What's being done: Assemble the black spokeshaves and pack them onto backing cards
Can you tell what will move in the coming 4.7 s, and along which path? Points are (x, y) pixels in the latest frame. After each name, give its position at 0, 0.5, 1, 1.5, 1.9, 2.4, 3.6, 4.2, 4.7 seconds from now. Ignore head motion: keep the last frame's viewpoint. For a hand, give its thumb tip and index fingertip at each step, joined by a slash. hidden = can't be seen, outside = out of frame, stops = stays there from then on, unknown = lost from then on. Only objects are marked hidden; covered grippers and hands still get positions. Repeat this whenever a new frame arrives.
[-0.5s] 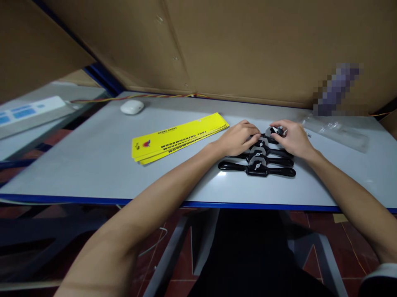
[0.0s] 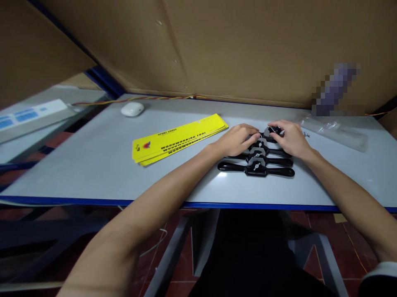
black spokeshave cap plate: (275, 130) (276, 129) (272, 131) (269, 132) (269, 132) (265, 130) hidden hidden hidden
small silver thumb screw: (306, 135) (306, 135) (306, 135) (306, 135) (305, 135) (303, 135) (268, 122) stops
left hand: (260, 135)/(260, 139) (260, 135)/(261, 139) (260, 136)/(261, 138) (258, 128)/(260, 131) (267, 133)/(265, 132) (261, 129)/(261, 126) (262, 126)/(258, 122) (261, 131)/(257, 125) (261, 130)/(258, 125)
right hand: (270, 133)/(264, 127) (270, 132)/(266, 126) (273, 132)/(269, 123) (271, 134)/(266, 124) (281, 123)/(278, 117) (304, 138)/(304, 138) (269, 123)/(270, 120) (268, 125)/(266, 124) (268, 125)/(268, 121)

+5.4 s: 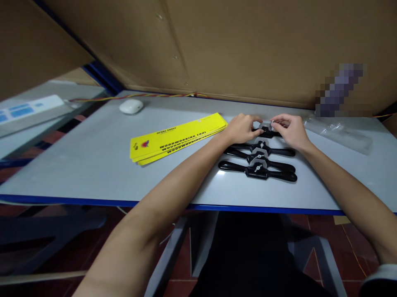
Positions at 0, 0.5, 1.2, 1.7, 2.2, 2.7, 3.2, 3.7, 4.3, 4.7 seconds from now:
left hand: (261, 131)/(261, 123) (262, 129)/(262, 122) (262, 130)/(262, 122) (261, 130)/(262, 122) (263, 127)/(262, 122) (265, 131)/(263, 122) (264, 126)/(262, 122) stops
right hand: (269, 124)/(267, 123) (268, 123)/(267, 125) (266, 127)/(266, 127) (266, 128)/(264, 129) (266, 128)/(265, 129) (266, 128)/(265, 129) (265, 128)/(268, 132) (262, 131)/(262, 126) (265, 129)/(268, 130) (265, 132)/(267, 131)

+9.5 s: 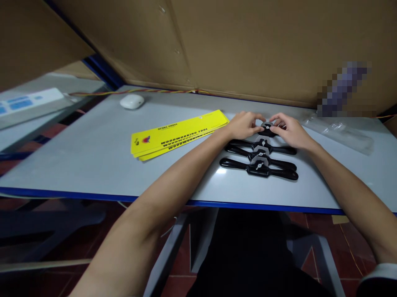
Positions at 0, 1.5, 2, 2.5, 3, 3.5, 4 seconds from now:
left hand: (263, 128)/(264, 122) (261, 128)/(264, 123) (261, 128)/(263, 123) (263, 130)/(259, 128) (262, 127)/(259, 125) (264, 130)/(260, 126) (268, 130)/(255, 130)
right hand: (270, 129)/(267, 123) (270, 132)/(272, 132) (269, 132)/(271, 132) (269, 136)/(269, 125) (271, 130)/(273, 129) stops

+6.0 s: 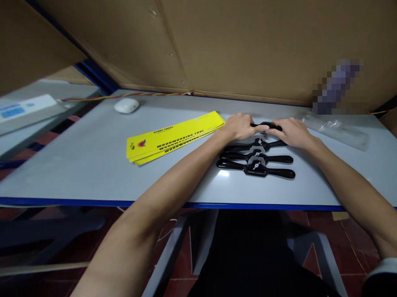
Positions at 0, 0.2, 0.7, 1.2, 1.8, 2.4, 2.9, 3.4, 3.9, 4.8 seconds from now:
black spokeshave: (264, 126) (264, 126) (264, 127) (264, 128) (264, 125) (268, 111) (287, 94) (279, 123) (282, 117) (279, 127)
clear plastic blister shell: (335, 130) (335, 130) (326, 125) (301, 124) (263, 123) (267, 107) (283, 79) (277, 122) (279, 115) (278, 127)
yellow and white backing card: (174, 133) (174, 133) (174, 133) (174, 133) (174, 133) (174, 133) (174, 133) (174, 133) (179, 120) (220, 112)
left hand: (271, 126)/(249, 134) (270, 127)/(248, 135) (259, 134)/(247, 135) (251, 132)/(250, 132) (253, 132)/(249, 133) (242, 91)/(249, 109) (233, 85)/(236, 105) (224, 104)/(219, 106) (237, 100)/(231, 99) (251, 124)/(249, 110)
right hand: (265, 130)/(269, 132) (265, 130)/(270, 132) (323, 109)/(328, 111) unknown

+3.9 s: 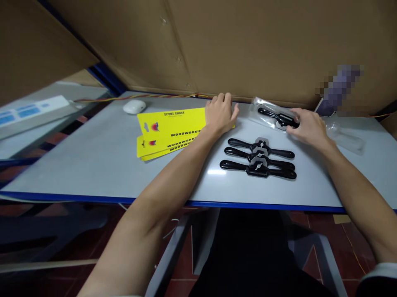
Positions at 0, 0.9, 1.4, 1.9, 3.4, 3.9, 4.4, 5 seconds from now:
black spokeshave: (283, 120) (281, 130) (282, 127) (282, 127) (283, 126) (280, 126) (277, 127) (275, 127)
clear plastic blister shell: (280, 118) (279, 129) (279, 126) (280, 126) (281, 126) (279, 126) (276, 128) (270, 129)
yellow and white backing card: (185, 121) (224, 114) (216, 112) (215, 116) (235, 117) (232, 116) (239, 121) (248, 120)
left hand: (240, 102)/(234, 101) (253, 126)/(251, 112) (251, 117)/(248, 106) (249, 117)/(245, 109) (219, 93)/(216, 93) (211, 98)/(210, 99) (221, 100)/(216, 97) (229, 100)/(225, 98)
right hand: (287, 127)/(287, 113) (281, 123)/(286, 127) (284, 118)/(288, 126) (284, 116)/(287, 126) (289, 121)/(289, 121) (290, 123)/(299, 127) (288, 115)/(285, 116) (291, 116)/(285, 112)

